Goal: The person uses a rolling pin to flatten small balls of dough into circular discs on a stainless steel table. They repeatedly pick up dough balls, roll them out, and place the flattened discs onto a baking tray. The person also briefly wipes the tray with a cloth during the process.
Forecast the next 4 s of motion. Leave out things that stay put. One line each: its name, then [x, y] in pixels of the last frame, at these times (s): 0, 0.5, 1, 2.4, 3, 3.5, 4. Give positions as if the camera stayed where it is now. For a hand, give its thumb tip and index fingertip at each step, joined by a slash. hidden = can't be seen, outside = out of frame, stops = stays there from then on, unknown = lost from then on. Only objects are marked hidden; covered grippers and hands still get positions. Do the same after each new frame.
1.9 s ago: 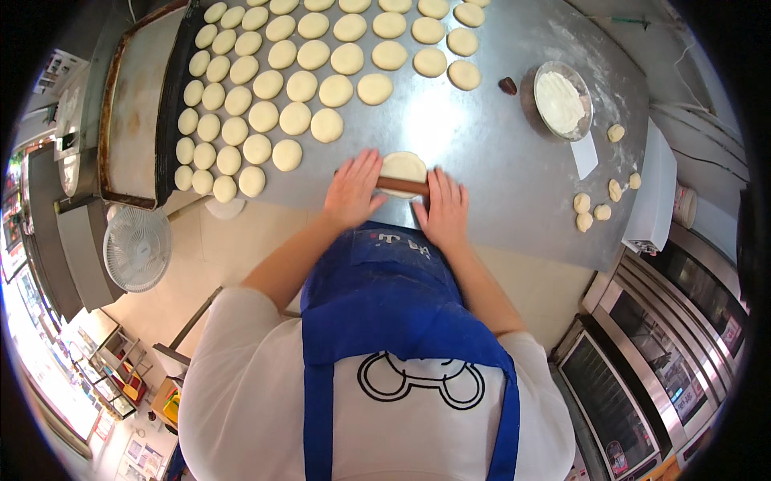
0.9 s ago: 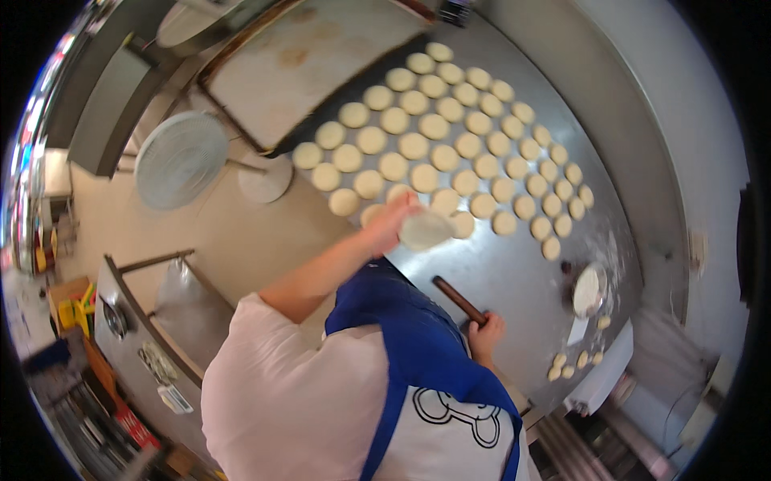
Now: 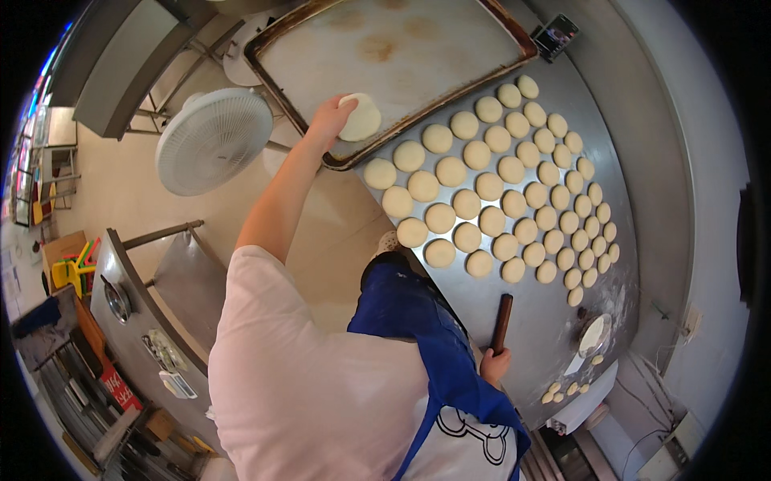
wooden rolling pin: [501, 328] [490, 318] [495, 329] [315, 202] [304, 199] [374, 170] [450, 248]
round piece of dough: [440, 253] [440, 253] [440, 253] [440, 253] [440, 253] [437, 253] [444, 280]
left hand: [357, 97]/[356, 96] [463, 286]/[482, 270] [476, 314]/[493, 309] [313, 249]/[305, 234] [297, 245]/[289, 230] [343, 211]/[342, 190] [407, 270]/[414, 253]
right hand: [490, 351]/[500, 350] [494, 338]/[505, 333] [569, 311]/[568, 311] [423, 148]/[423, 145] [383, 120]/[392, 112] [439, 253]/[452, 244] [436, 282]/[444, 274]

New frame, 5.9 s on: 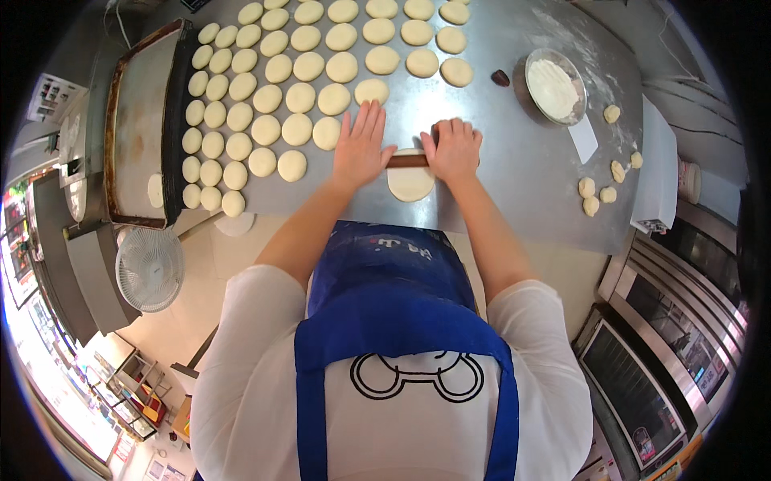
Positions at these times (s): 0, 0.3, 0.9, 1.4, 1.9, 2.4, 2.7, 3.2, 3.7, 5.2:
wooden rolling pin: [410, 160] [417, 193] [421, 204] [410, 178] [406, 166] [413, 210] [428, 218] [380, 211] [392, 208] [377, 146]
round piece of dough: [411, 176] [410, 175] [422, 183] [402, 179] [400, 178] [406, 182] [394, 200] [141, 192] stops
left hand: [394, 154]/[381, 116] [396, 211]/[401, 174] [415, 175]/[407, 172] [385, 180]/[376, 146] [390, 160]/[384, 124] [411, 174]/[406, 160] [386, 197]/[379, 193] [129, 194]/[143, 175] [142, 177]/[133, 180] [372, 169]/[365, 146]
right hand: [426, 142]/[439, 137] [435, 201]/[445, 177] [438, 210]/[442, 196] [432, 189]/[433, 172] [424, 160]/[441, 133] [444, 211]/[441, 200] [453, 221]/[450, 212] [417, 210]/[409, 198] [428, 210]/[421, 197] [408, 171]/[414, 167]

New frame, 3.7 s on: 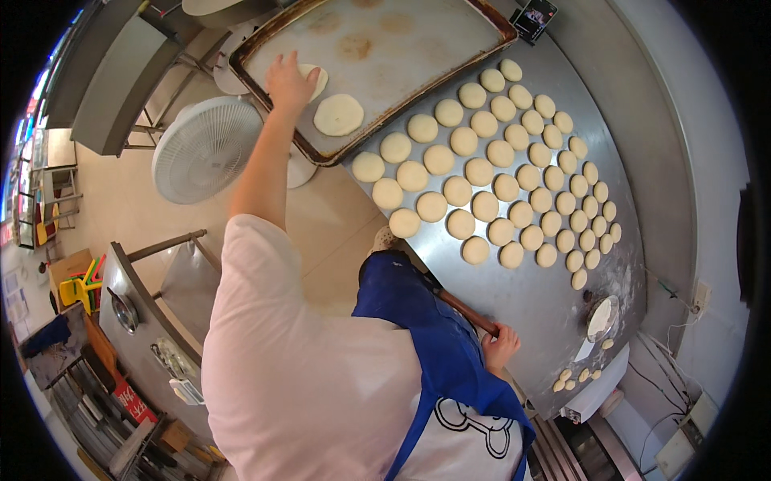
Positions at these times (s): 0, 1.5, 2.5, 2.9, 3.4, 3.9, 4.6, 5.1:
wooden rolling pin: [469, 314] [507, 276] [486, 275] [501, 298] [510, 300] [484, 328] [490, 315] [488, 313]
round piece of dough: [475, 250] hidden hidden [500, 304] [506, 308] [509, 320] [496, 308] [495, 305]
left hand: [319, 69]/[303, 56] [490, 285]/[500, 269] [470, 288]/[483, 274] [504, 292]/[521, 267] [507, 289]/[526, 275] [502, 319]/[503, 313] [475, 310]/[495, 285] [468, 313]/[490, 293]
right hand: [491, 335]/[496, 325] [496, 298]/[501, 299] [487, 282]/[506, 270] [509, 302]/[519, 302] [518, 301]/[536, 295] [490, 338]/[498, 333] [490, 327]/[513, 317] [486, 326]/[508, 315]

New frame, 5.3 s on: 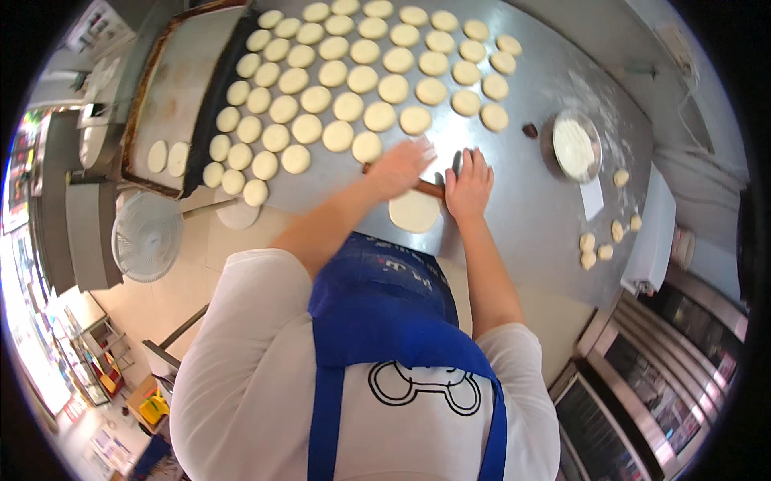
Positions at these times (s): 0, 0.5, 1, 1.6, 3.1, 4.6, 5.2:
wooden rolling pin: [423, 186] [428, 233] [442, 221] [445, 250] hidden hidden [449, 189]
round piece of dough: [413, 208] [426, 226] [225, 120] [207, 113] [186, 119] stops
crumpled white wiping cloth: hidden hidden hidden hidden [283, 458] [176, 378] [131, 249]
left hand: [418, 176]/[429, 159] [420, 232]/[415, 225] [198, 114]/[216, 102] [197, 102]/[207, 99] [280, 340]/[259, 339] [205, 352]/[208, 342] [172, 256]/[186, 242]
right hand: [445, 176]/[463, 155] [439, 236]/[438, 224] [452, 245]/[459, 236] [434, 276]/[444, 272] [306, 176]/[300, 158] [205, 346]/[201, 340] [177, 237]/[178, 224]

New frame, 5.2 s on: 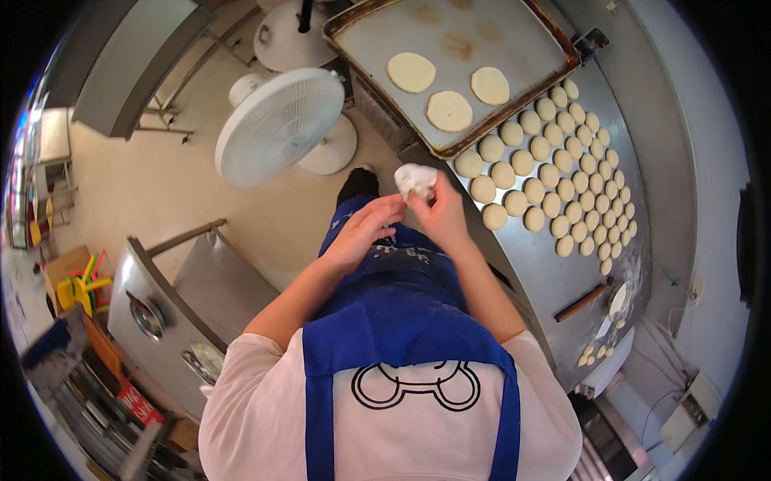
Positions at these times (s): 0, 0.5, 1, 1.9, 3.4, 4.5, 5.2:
crumpled white wiping cloth: [414, 180] [357, 12] [329, 25] [402, 100] [466, 121] [448, 118] [462, 135]
left hand: [384, 205]/[399, 198] [358, 140]/[367, 138] [357, 135]/[365, 134] [378, 135]/[381, 130] [425, 132]/[434, 132] [382, 134]/[385, 127] [433, 145]/[436, 140]
right hand: [413, 192]/[417, 176] [367, 42]/[369, 41] [353, 53]/[343, 54] [414, 121]/[404, 122] [468, 131]/[458, 124] [439, 151]/[440, 152] [452, 137]/[441, 128]

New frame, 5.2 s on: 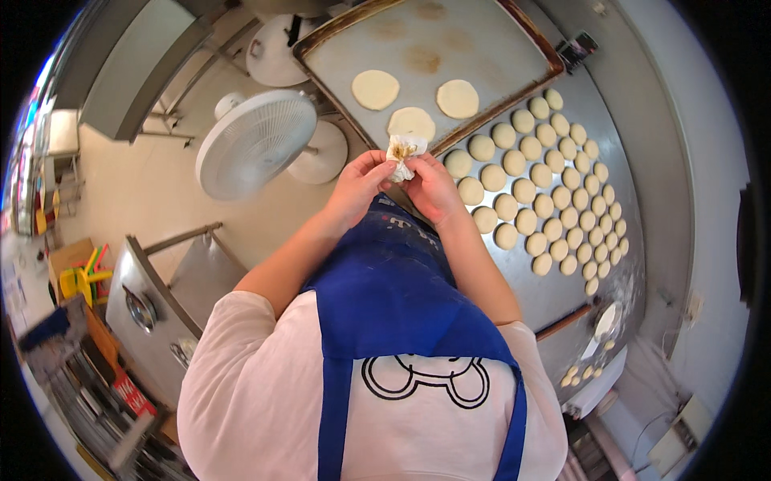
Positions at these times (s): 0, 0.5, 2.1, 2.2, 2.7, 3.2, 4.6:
wooden rolling pin: [563, 322] [563, 322] [563, 322] [563, 322] [563, 322] [554, 318] [539, 276]
round piece of dough: [541, 265] [541, 265] [541, 265] [541, 265] [541, 265] [541, 265] [518, 300]
crumpled white wiping cloth: [404, 155] [341, 221] [157, 330] [159, 329] hidden hidden hidden
left hand: [387, 163]/[393, 158] [330, 215]/[341, 203] [163, 320]/[155, 325] [188, 291]/[175, 290] [449, 324]/[463, 318] [491, 316]/[505, 306] [502, 272]/[516, 261]
right hand: [407, 155]/[397, 146] [363, 219]/[342, 209] [318, 282]/[314, 275] [349, 288]/[348, 282] [471, 342]/[474, 337] [517, 312]/[525, 309] [524, 294]/[530, 287]

